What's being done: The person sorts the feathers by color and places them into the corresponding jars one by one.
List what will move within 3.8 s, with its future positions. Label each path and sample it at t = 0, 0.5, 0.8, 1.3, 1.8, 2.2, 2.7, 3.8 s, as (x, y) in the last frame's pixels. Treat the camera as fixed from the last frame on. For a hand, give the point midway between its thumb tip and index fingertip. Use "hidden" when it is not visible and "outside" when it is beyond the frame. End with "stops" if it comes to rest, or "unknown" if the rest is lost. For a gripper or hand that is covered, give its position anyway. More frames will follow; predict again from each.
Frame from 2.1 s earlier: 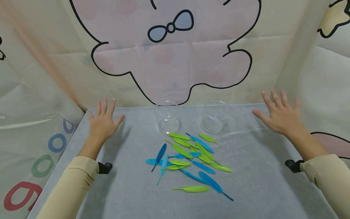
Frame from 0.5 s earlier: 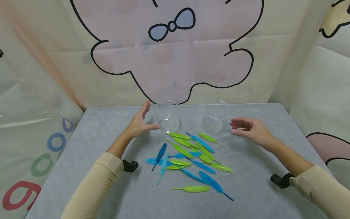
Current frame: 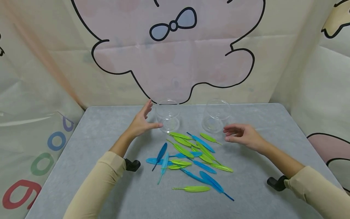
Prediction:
small green feather: (209, 138) (209, 138) (209, 138) (209, 138) (209, 138) (207, 138) (209, 138) (203, 127)
left hand: (158, 111) (160, 111) (161, 110) (163, 112) stops
right hand: (228, 135) (222, 138) (220, 140) (219, 142) (218, 141) (217, 141) (218, 142) (213, 126)

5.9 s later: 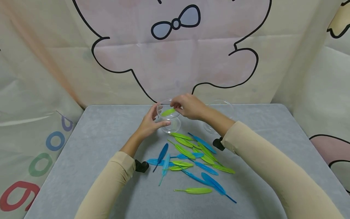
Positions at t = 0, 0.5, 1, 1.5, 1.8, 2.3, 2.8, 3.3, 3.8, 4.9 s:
small green feather: (168, 113) (171, 126) stops
slender green feather: (224, 169) (224, 169) (224, 169) (224, 169) (224, 169) (224, 169) (224, 169) (220, 168) (219, 167) (220, 144)
right hand: (175, 109) (173, 112) (178, 115) (206, 132) (218, 143) (227, 163) (227, 168) (226, 170) (226, 168) (229, 140)

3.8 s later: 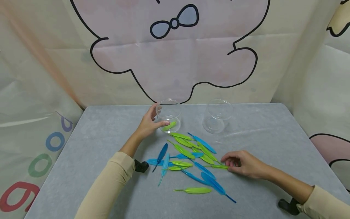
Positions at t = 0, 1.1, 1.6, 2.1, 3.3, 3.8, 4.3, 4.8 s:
slender green feather: (219, 167) (220, 144) (208, 126) (198, 114) (180, 104) (173, 111) (173, 117) (173, 116)
right hand: (226, 167) (229, 139) (215, 120) (205, 107) (186, 97) (178, 105) (174, 109) (186, 113)

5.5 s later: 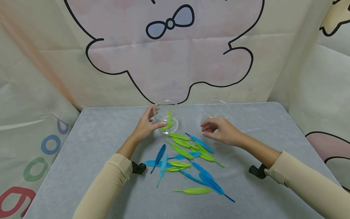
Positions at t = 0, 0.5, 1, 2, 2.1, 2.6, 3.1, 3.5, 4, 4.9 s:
long green feather: (205, 152) (205, 152) (205, 152) (205, 152) (204, 152) (204, 152) (203, 148) (200, 138) (195, 127) (185, 112)
right hand: (204, 133) (217, 145) (219, 156) (218, 158) (217, 158) (218, 159) (217, 154) (215, 143) (210, 129) (202, 112)

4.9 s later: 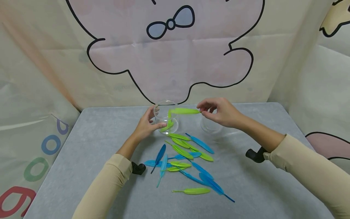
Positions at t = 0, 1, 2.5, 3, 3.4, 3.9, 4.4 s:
long green feather: (185, 111) (173, 111) (175, 124) (169, 124) stops
right hand: (202, 112) (186, 107) (177, 106) (190, 114) (199, 136) (206, 150) (206, 154)

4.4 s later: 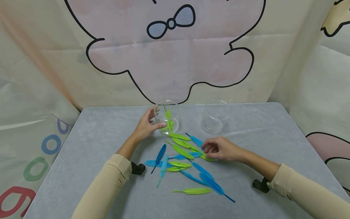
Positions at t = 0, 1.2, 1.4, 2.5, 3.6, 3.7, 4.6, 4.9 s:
broad green feather: (206, 157) (204, 156) (204, 155) (198, 147) (192, 116) (191, 114) (177, 108) (174, 110)
right hand: (207, 154) (208, 154) (208, 155) (204, 145) (201, 113) (200, 109) (185, 102) (181, 105)

